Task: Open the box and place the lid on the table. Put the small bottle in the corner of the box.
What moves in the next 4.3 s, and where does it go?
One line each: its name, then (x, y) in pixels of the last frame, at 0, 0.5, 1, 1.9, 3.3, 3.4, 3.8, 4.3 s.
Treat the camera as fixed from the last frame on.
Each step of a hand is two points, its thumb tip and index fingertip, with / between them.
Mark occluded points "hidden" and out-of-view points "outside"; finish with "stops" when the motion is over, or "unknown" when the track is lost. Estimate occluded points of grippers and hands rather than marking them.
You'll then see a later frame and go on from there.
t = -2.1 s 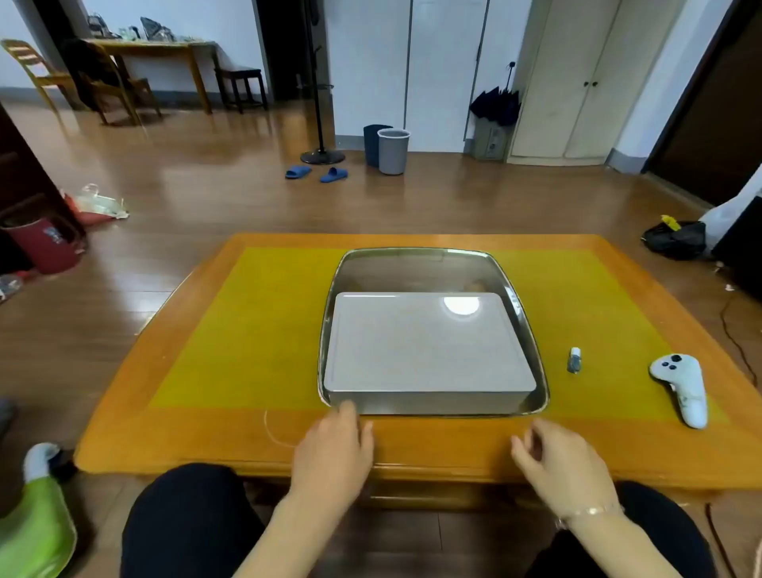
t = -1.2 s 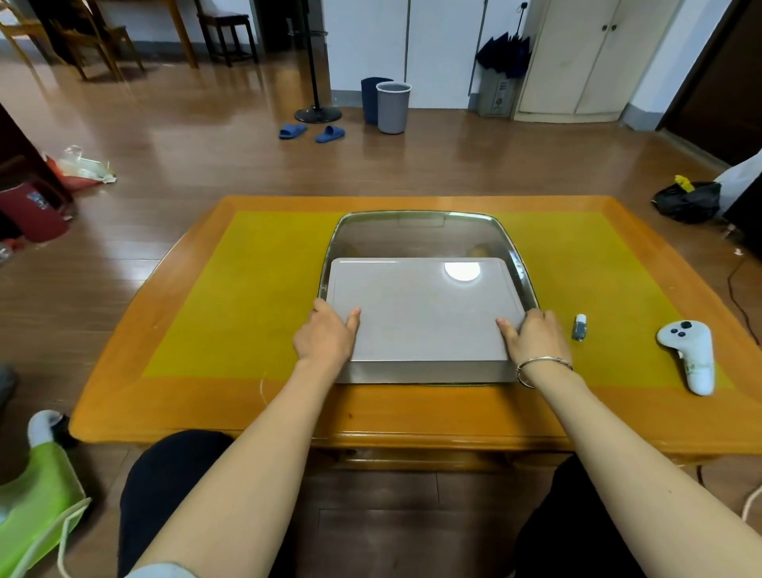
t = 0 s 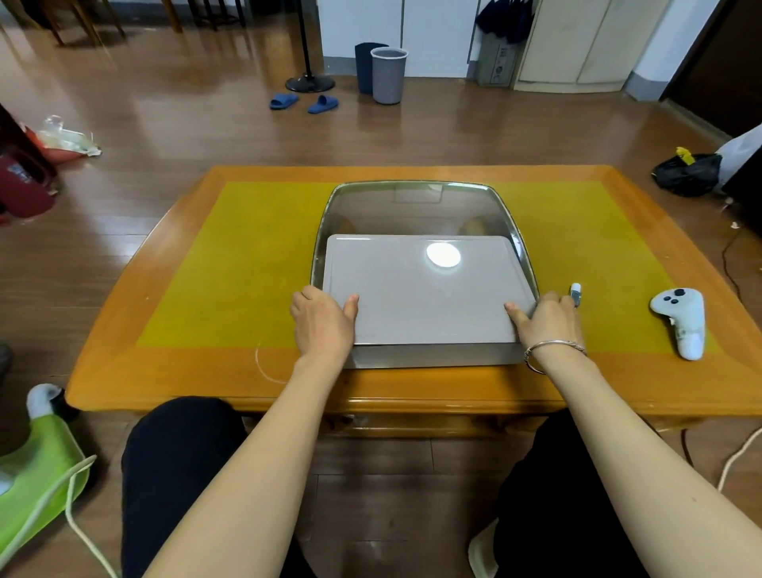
gray box lid: (429, 288) (429, 282) (421, 264) (406, 183) (233, 264) (242, 276) (266, 293) (263, 291)
left hand: (352, 293)/(312, 292) (366, 295)/(315, 292) (358, 288)/(310, 260) (279, 115)/(316, 160) (147, 292)/(151, 294) (155, 297)/(159, 298) (185, 313)/(187, 308) (288, 317)/(265, 307)
right hand: (510, 302)/(545, 303) (507, 287)/(548, 295) (497, 277)/(512, 300) (454, 207)/(471, 221) (377, 304)/(390, 302) (378, 305)/(389, 302) (378, 306)/(390, 305) (394, 306)/(401, 302)

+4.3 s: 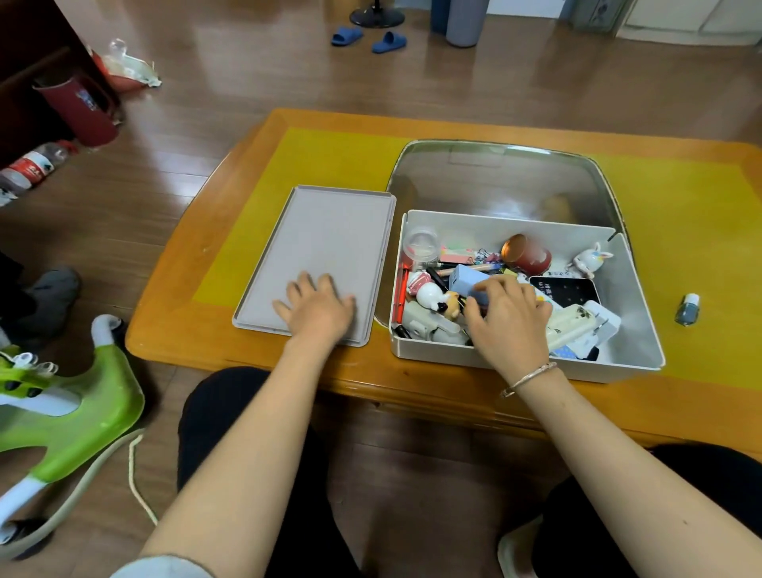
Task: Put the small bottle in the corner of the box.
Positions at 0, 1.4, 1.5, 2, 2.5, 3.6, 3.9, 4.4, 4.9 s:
gray box lid: (324, 259) (303, 241) stops
gray storage box: (522, 294) (522, 294) (517, 297) (497, 314) (489, 314) (480, 312) (486, 312) stops
small bottle with white cap: (688, 310) (688, 310) (688, 310) (688, 310) (688, 310) (633, 270) (590, 281) (588, 283) (604, 278)
cream remote control: (569, 327) (569, 327) (569, 327) (569, 327) (569, 327) (569, 327) (569, 327) (563, 288) (445, 275)
white remote with display: (539, 311) (539, 311) (539, 311) (539, 311) (539, 311) (539, 311) (539, 311) (539, 311) (543, 342)
left hand: (348, 291)/(324, 276) (407, 244)/(390, 231) (414, 256)/(398, 231) (378, 290)/(372, 242) (379, 276)/(373, 243) (381, 273)/(380, 224) (541, 334)/(535, 286) (551, 304)/(545, 250) (522, 305)/(524, 262)
right hand: (473, 297)/(480, 293) (631, 304)/(642, 272) (634, 313)/(643, 281) (630, 342)/(629, 303) (657, 299)/(655, 297) (622, 282)/(632, 271) (585, 292)/(593, 278) (585, 295)/(591, 279) (598, 289)/(606, 275)

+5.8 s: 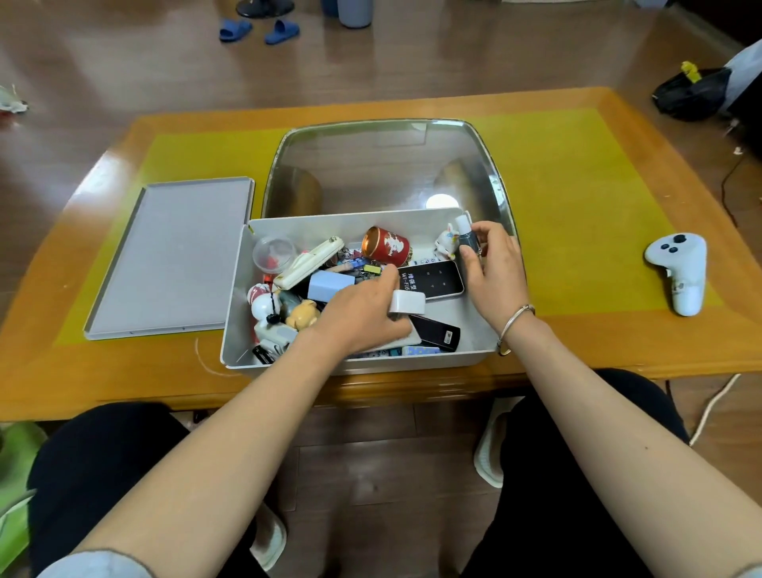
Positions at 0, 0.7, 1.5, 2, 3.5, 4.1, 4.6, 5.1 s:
small bottle with white cap: (467, 235) (473, 232) (472, 232) (471, 231) (469, 232) (467, 234) (466, 235) (451, 245)
white rabbit doll: (445, 243) (445, 243) (436, 256) (402, 334) stops
red canister: (386, 245) (386, 245) (386, 245) (386, 245) (419, 286) (425, 291) (431, 299) (424, 298)
white remote with display: (393, 338) (372, 332) stops
white charger cube: (407, 303) (341, 293) stops
left hand: (410, 318)/(393, 296) (406, 293)/(403, 257) (440, 264)/(437, 247) (434, 297)/(397, 313) (429, 261)/(427, 246) (415, 307)/(425, 277) (441, 292)/(434, 284) (459, 235)/(444, 250)
right hand: (468, 246)/(471, 229) (469, 243)/(476, 225) (469, 244)/(474, 227) (469, 243)/(474, 225) (468, 245)/(473, 229) (466, 247)/(471, 229) (464, 249)/(469, 231) (447, 260)/(460, 245)

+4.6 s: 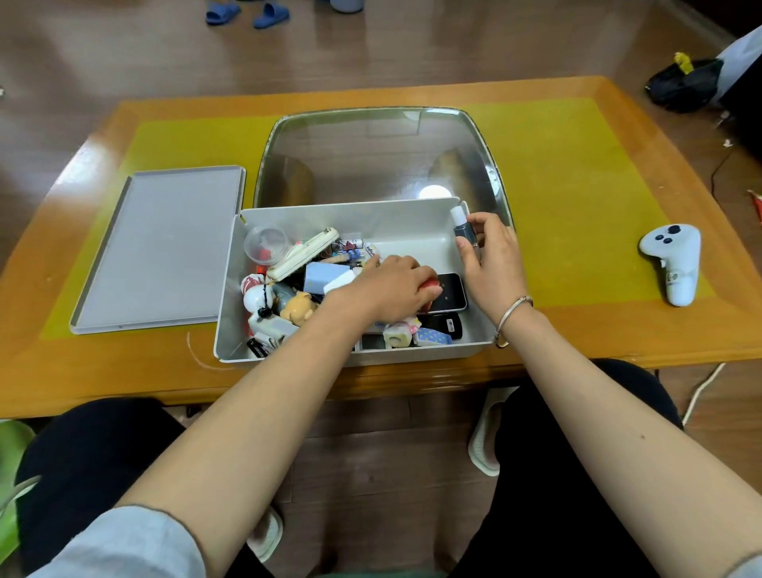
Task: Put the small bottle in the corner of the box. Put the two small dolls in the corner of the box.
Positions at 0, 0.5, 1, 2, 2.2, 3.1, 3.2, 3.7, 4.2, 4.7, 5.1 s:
small bottle with white cap: (463, 225) (448, 236) (430, 237) (443, 248) stops
white rabbit doll: (400, 333) (400, 333) (400, 333) (400, 333) (400, 333) (400, 333) (400, 333) (391, 328) (382, 327) (400, 264) (387, 278)
red canister: (429, 291) (422, 289) (422, 289) (427, 300) (429, 302) (415, 313) stops
left hand: (439, 283)/(431, 275) (457, 225)/(441, 240) (438, 232)/(426, 248) (453, 271)/(443, 270) (459, 272)/(450, 259) (441, 253)/(440, 250) (428, 259)/(430, 246) (293, 286)/(296, 268) (263, 308)/(266, 278) (245, 313)/(269, 267) (259, 303)/(282, 279)
right hand: (461, 239)/(466, 222) (445, 251)/(458, 236) (464, 251)/(463, 233) (467, 245)/(465, 231) (465, 246)/(465, 231) (466, 246)/(472, 228) (462, 249)/(474, 216) (406, 311)/(383, 310) (395, 328)/(373, 314) (405, 272)/(402, 253) (394, 277)/(392, 264)

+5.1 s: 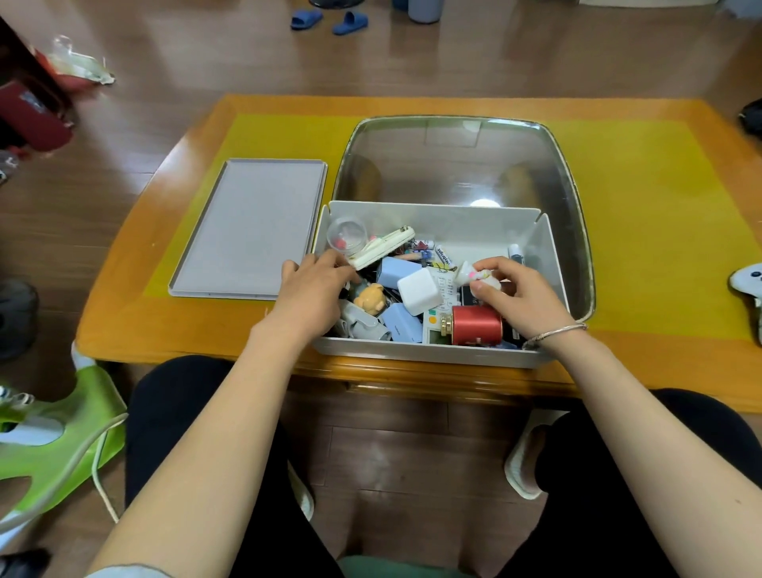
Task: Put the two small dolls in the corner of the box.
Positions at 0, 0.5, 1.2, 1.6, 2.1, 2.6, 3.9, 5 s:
white rabbit doll: (476, 278) (485, 284) (527, 253) (521, 251) (507, 233) (515, 229) (502, 243) (505, 239)
white doll with black hat: (346, 286) (364, 245) (465, 239) (476, 251) (471, 237) (445, 232) (445, 241) (479, 245)
left hand: (336, 289)/(359, 269) (373, 240)/(357, 231) (472, 241)/(478, 231) (503, 279)/(492, 246) (492, 253)/(480, 227) (451, 244)/(459, 235) (450, 247)/(443, 227) (482, 247)/(478, 230)
right hand: (470, 280)/(469, 268) (477, 278)/(480, 275) (523, 256)/(529, 241) (516, 251)/(525, 226) (510, 230)/(509, 227) (511, 234)/(516, 216) (505, 240)/(507, 223) (530, 225)/(526, 225)

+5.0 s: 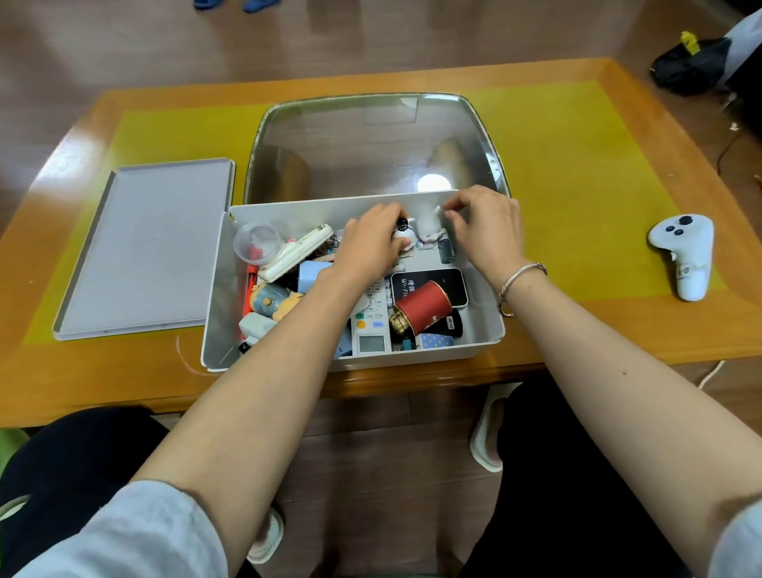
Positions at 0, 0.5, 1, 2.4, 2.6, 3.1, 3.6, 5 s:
red canister: (421, 307) (421, 307) (421, 307) (421, 307) (420, 308) (382, 298) (382, 330) (382, 330)
white charger cube: hidden hidden hidden hidden (362, 294) (286, 287) hidden (252, 297)
left hand: (406, 237)/(401, 218) (390, 234)/(386, 210) (395, 257)/(404, 251) (385, 286)/(378, 256) (373, 309)/(370, 269) (292, 290)/(282, 270) (306, 284)/(298, 263) (434, 276)/(452, 252)
right hand: (450, 208)/(447, 207) (443, 214)/(439, 205) (435, 221)/(434, 206) (411, 258)/(417, 237) (402, 316)/(400, 289) (367, 320)/(365, 279) (454, 245)/(442, 241) (483, 241)/(452, 237)

